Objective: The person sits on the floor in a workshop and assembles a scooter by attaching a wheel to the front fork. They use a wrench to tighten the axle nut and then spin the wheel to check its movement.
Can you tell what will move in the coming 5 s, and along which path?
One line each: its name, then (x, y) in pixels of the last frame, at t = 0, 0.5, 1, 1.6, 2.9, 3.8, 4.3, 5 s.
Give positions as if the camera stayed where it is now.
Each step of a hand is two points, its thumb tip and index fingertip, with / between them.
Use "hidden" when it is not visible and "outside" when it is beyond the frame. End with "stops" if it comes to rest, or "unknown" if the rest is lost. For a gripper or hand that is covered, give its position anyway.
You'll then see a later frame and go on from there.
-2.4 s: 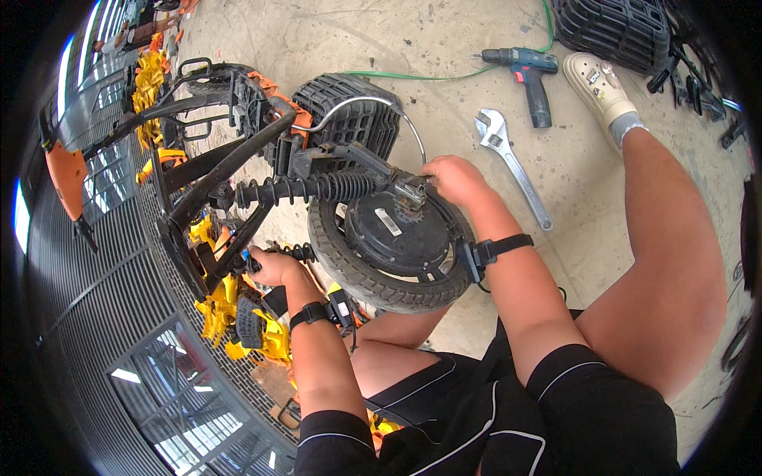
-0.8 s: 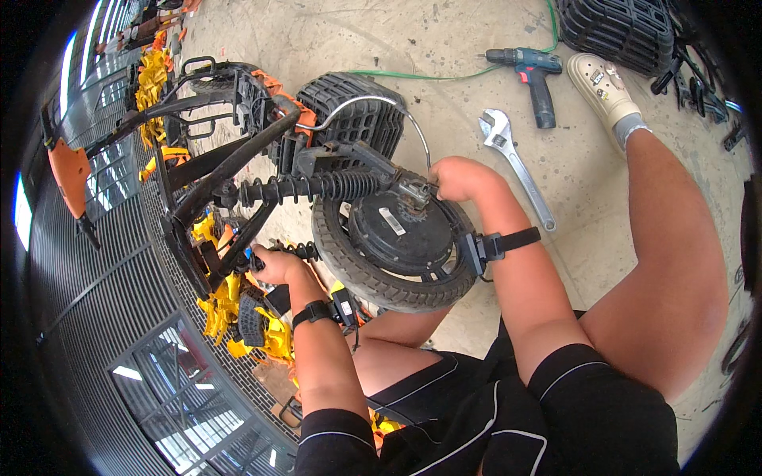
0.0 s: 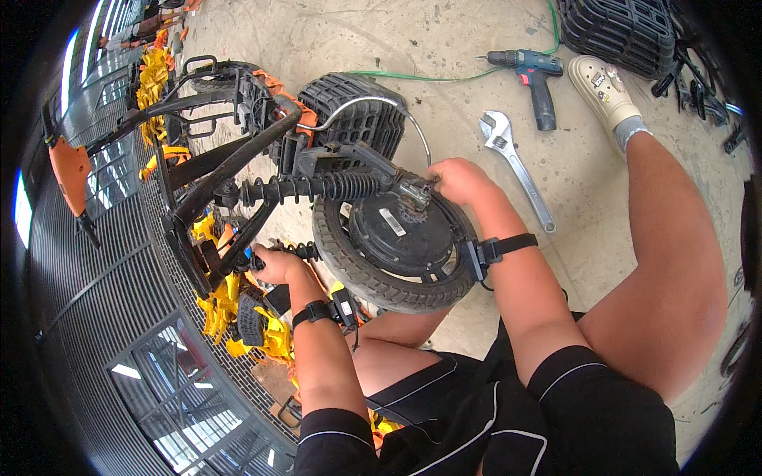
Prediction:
right hand: (444, 186)/(431, 180) (446, 180)/(433, 176) (447, 189)/(435, 185) (446, 184)/(436, 180) (446, 193)/(439, 191) (445, 181)/(431, 175) (436, 188)/(433, 168) (424, 196)/(444, 177)

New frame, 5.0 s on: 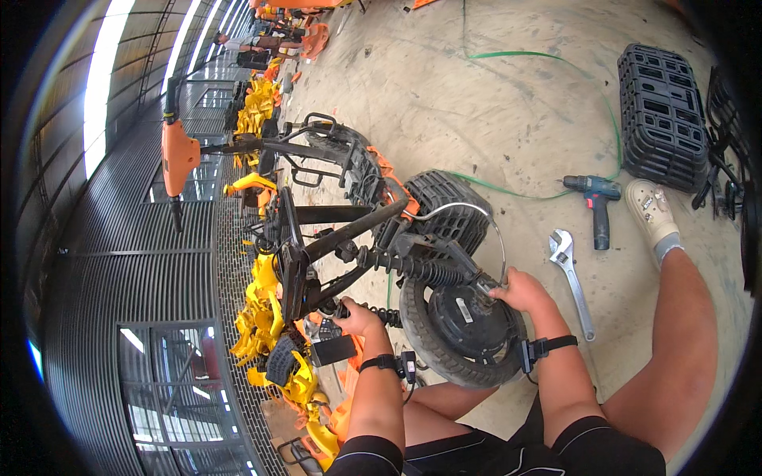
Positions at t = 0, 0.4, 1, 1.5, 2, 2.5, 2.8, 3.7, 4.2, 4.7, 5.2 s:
left hand: (344, 297)/(341, 305) (342, 297)/(330, 308) (344, 299)/(322, 314) (341, 300)/(339, 309) (342, 299)/(339, 309) (342, 299)/(329, 310) (342, 299)/(334, 308) (343, 299)/(325, 311) (344, 297)/(331, 307) (342, 299)/(335, 309) (337, 295)/(329, 309)
right hand: (491, 295)/(510, 282) (501, 298)/(503, 290) (507, 289)/(506, 283) (506, 284)/(503, 279) (505, 287)/(501, 282) (493, 299)/(503, 283) (494, 297)/(503, 283) (503, 297)/(503, 288) (509, 284)/(508, 279) stops

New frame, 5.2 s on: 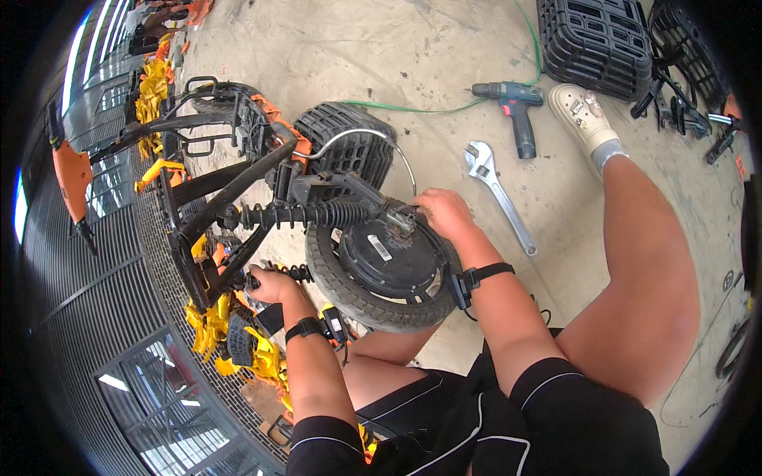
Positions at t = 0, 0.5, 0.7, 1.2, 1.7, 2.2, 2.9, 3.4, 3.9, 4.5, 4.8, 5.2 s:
right hand: (423, 210)/(414, 204) (427, 206)/(416, 204) (425, 206)/(414, 203) (429, 212)/(409, 201) (429, 211)/(412, 202) (408, 221)/(417, 204) (410, 220)/(424, 210) (408, 222)/(423, 217) (423, 221)/(422, 212) (426, 215)/(423, 208) (426, 211)/(422, 205) (424, 206)/(420, 203)

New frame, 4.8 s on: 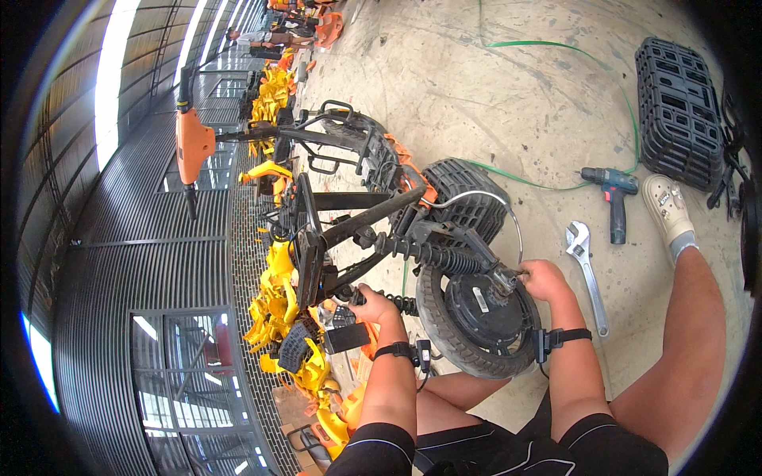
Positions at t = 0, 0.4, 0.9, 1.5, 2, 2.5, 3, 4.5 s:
right hand: (525, 277)/(522, 271) (524, 273)/(521, 269) (524, 275)/(517, 270) (523, 274)/(519, 268) (520, 278)/(515, 270) (523, 279)/(515, 270) (508, 296)/(517, 268) (509, 281)/(519, 276)

